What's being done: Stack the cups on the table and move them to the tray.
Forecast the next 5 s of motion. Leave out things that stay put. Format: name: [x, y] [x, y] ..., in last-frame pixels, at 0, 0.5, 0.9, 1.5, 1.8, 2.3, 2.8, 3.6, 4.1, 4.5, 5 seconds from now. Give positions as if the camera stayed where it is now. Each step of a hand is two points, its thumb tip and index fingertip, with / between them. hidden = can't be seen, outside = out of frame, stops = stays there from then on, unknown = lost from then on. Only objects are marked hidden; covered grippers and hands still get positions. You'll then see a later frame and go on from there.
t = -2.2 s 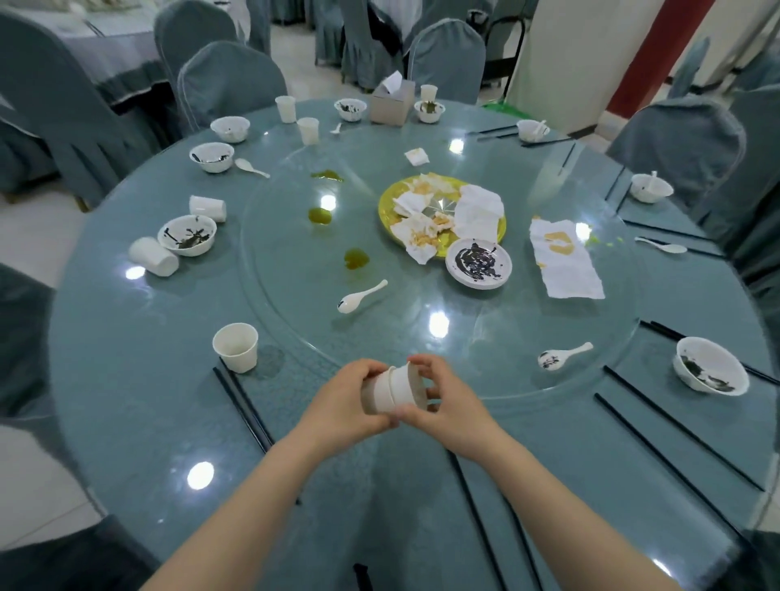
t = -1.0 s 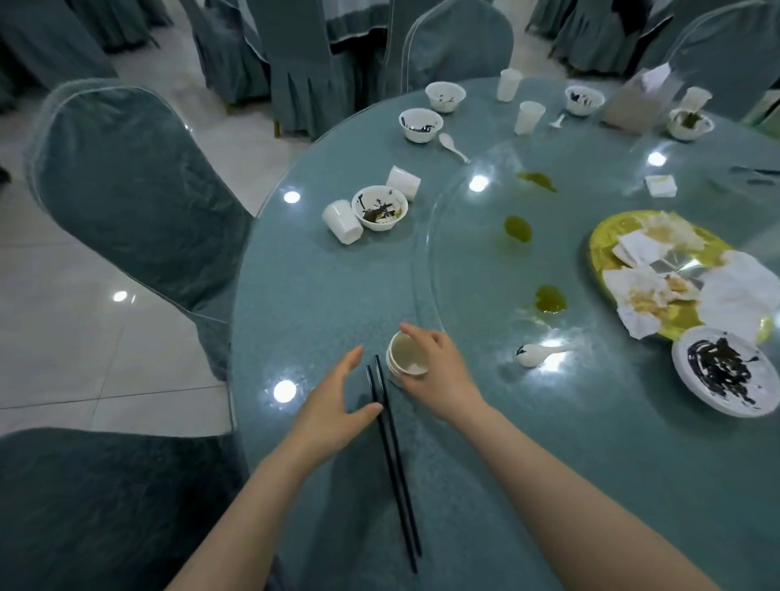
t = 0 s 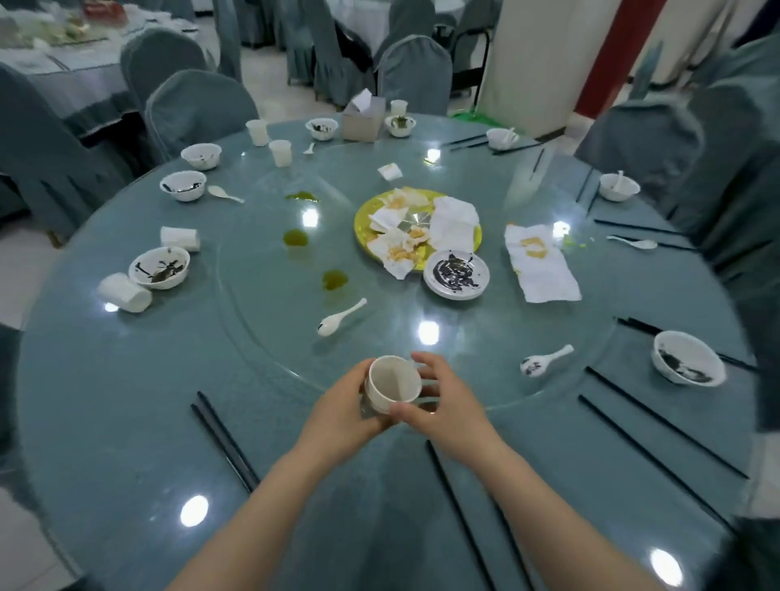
stack of white paper cups: [392, 385] [535, 365] [576, 352] [476, 373] [370, 421] outside hidden hidden outside outside outside
white bowl with green and dark leftovers: [689, 359] [689, 359] [710, 360] [626, 339] [539, 361] [283, 501] outside outside outside outside [4, 339]
left hand: [409, 418]/[397, 364] [539, 398]/[536, 349] [587, 377]/[572, 335] [489, 394]/[470, 357] [402, 439]/[357, 402] outside unknown
right hand: [386, 408]/[407, 354] [613, 393]/[615, 381] [706, 376]/[702, 383] [640, 368]/[635, 353] [567, 381]/[555, 372] [329, 521]/[309, 521] outside outside outside outside [2, 365]/[22, 355]

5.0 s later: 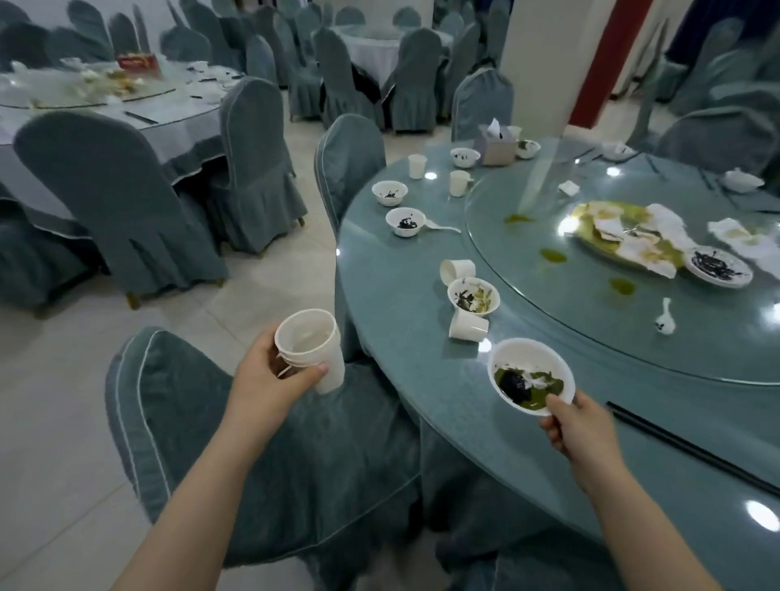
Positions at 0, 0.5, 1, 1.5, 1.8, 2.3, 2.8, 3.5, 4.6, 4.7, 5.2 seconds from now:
stack of white paper cups: [312, 347] [332, 277] [351, 255] [370, 263] [353, 263] [348, 261] [389, 261] [385, 268] [399, 260] [399, 261] [322, 250]
white paper cup: [468, 327] [468, 327] [468, 327] [468, 319] [446, 319] [398, 288] [404, 273] hidden hidden hidden hidden
white paper cup: [458, 271] [458, 271] [458, 271] [458, 271] [458, 271] [458, 271] [458, 271] [431, 257] hidden hidden hidden
white bowl with green and dark leftovers: [531, 375] [493, 312] [473, 288] [471, 284] [471, 284] [471, 284] [471, 284] [471, 284] [469, 286] [469, 288] [414, 276]
left hand: [325, 368]/[307, 328] [340, 291]/[328, 263] [357, 271]/[348, 242] [377, 274]/[367, 251] [363, 274]/[348, 248] [362, 275]/[343, 250] [399, 279]/[386, 247] [396, 284]/[384, 255] [413, 279]/[397, 255] [413, 281]/[398, 261] [342, 271]/[321, 249]
right hand: [549, 399]/[543, 388] [509, 324]/[520, 321] [494, 290]/[503, 293] [467, 330]/[472, 316] [444, 335]/[448, 314] [392, 313]/[397, 299] [434, 276]/[433, 263] [425, 265]/[431, 246] [484, 292]/[492, 283] [484, 295]/[484, 294] [430, 281]/[426, 283]

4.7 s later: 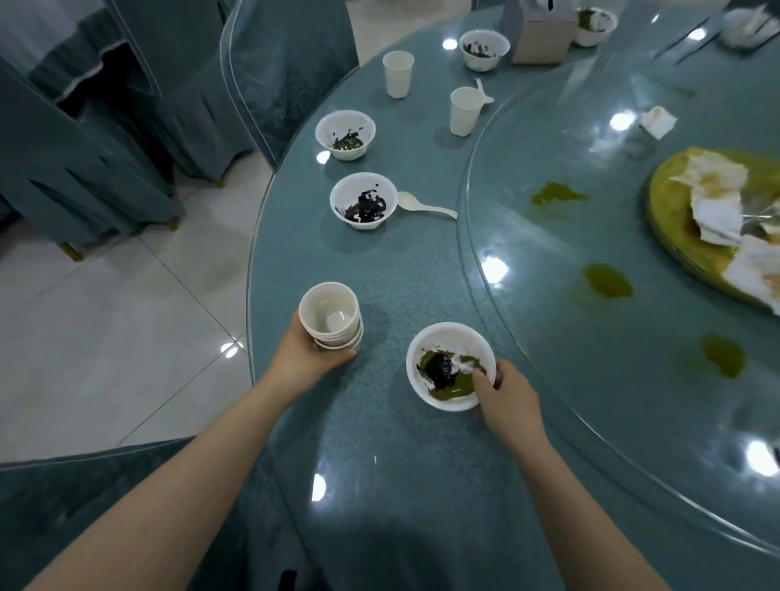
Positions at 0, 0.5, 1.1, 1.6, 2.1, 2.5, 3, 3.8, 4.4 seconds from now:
stack of white paper cups: [330, 316] [144, 358] hidden hidden outside outside outside outside outside
white bowl with green and dark leftovers: [451, 366] [343, 377] outside outside outside outside outside [327, 176] [356, 176]
left hand: [352, 357]/[332, 311] [189, 399]/[146, 350] unknown
right hand: [477, 374]/[478, 366] [377, 371]/[368, 379] outside outside outside outside outside/[12, 201] [333, 198]/[344, 201] [342, 194]/[347, 194]

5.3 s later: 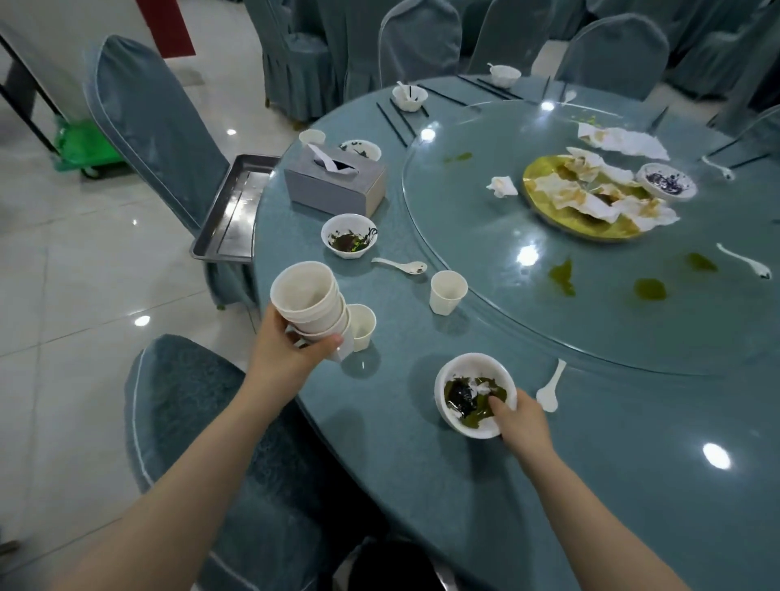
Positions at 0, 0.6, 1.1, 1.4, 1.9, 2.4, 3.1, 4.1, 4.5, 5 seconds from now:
stack of white paper cups: [312, 307] [347, 314] [439, 257] [458, 265] [408, 266] [93, 341] outside [112, 83] [206, 86] [285, 84]
white bowl with green and dark leftovers: [475, 395] [493, 348] [523, 337] [534, 336] [503, 330] [337, 355] [127, 325] [302, 218] [353, 239] [355, 235]
left hand: [338, 340]/[310, 293] [371, 336]/[345, 303] [458, 282]/[436, 254] [475, 287]/[462, 252] [428, 295]/[406, 261] [132, 369]/[74, 314] outside [117, 107]/[117, 76] [207, 104]/[210, 79] [286, 100]/[290, 87]
right hand: [493, 399]/[490, 401] [507, 346]/[507, 345] [537, 339]/[535, 338] [547, 338]/[546, 336] [519, 331]/[515, 331] [357, 363]/[349, 366] [149, 324]/[140, 327] [302, 233]/[300, 234] [350, 250]/[353, 254] [350, 245]/[353, 241]

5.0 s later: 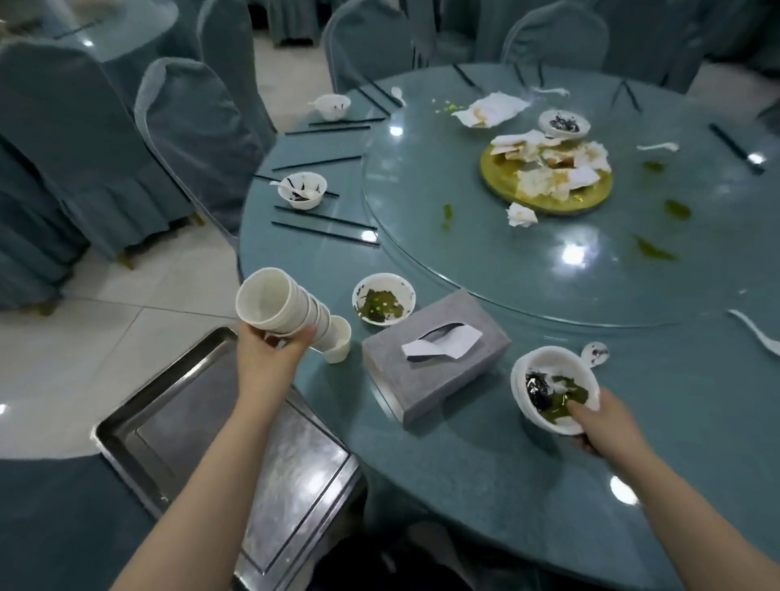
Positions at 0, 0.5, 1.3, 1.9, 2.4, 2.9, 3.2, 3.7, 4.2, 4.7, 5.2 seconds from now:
stack of white paper cups: [283, 310] [331, 303] [239, 266] [118, 297] hidden hidden hidden hidden outside outside outside
white bowl with green and dark leftovers: [556, 390] [527, 328] [393, 295] [333, 295] outside outside outside outside outside outside [51, 191]
left hand: [316, 329]/[283, 306] [346, 328]/[327, 288] [270, 289]/[238, 259] [171, 310]/[112, 284] unknown
right hand: [575, 407]/[569, 400] [532, 340]/[529, 337] [407, 278]/[407, 275] [351, 281]/[343, 283] outside outside outside outside outside outside [25, 192]/[30, 193]

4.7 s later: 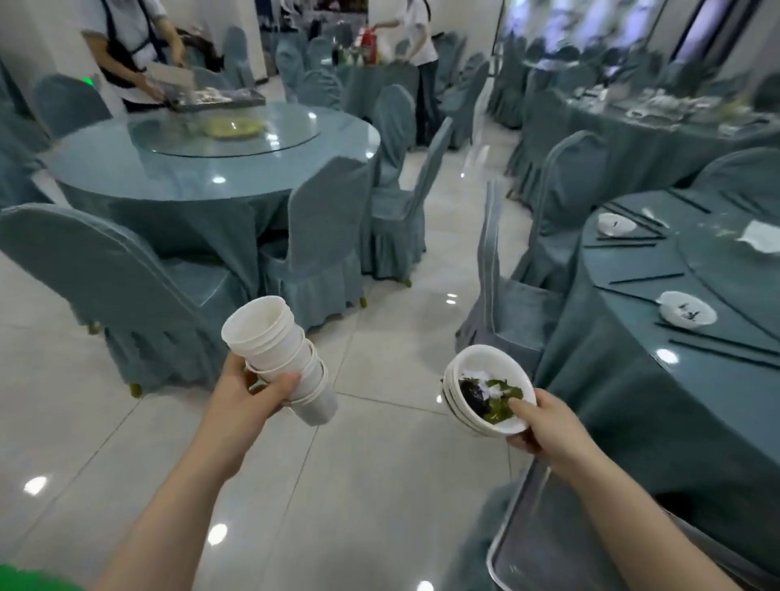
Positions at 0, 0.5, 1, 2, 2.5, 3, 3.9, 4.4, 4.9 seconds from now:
stack of white paper cups: [280, 357] [440, 219] [566, 186] [657, 214] [648, 221] [670, 220] [702, 226] [639, 187] [598, 173]
white bowl with green and dark leftovers: [489, 390] [575, 311] [670, 344] [757, 362] [757, 362] [757, 362] hidden hidden hidden
white bowl with black sauce: [686, 310] [686, 310] [686, 310] [686, 310] [686, 310] [696, 300] [749, 363] [701, 267] [658, 248]
white ceramic spoon: [685, 309] [685, 309] [685, 309] [685, 309] [697, 310] [722, 309] [774, 385] [721, 283] [677, 262]
left hand: [293, 373]/[273, 342] [447, 232]/[443, 211] [569, 194]/[569, 182] [655, 221]/[663, 210] [646, 226]/[652, 220] [666, 227]/[676, 216] [697, 234]/[710, 222] [639, 193]/[643, 184] [602, 178]/[598, 169]
right hand: [508, 403]/[501, 401] [588, 314]/[582, 315] [680, 346]/[674, 347] [711, 309]/[711, 313] [704, 314]/[712, 314] [720, 311]/[716, 309] [751, 376]/[755, 385] [708, 282]/[710, 278] [667, 261]/[665, 262]

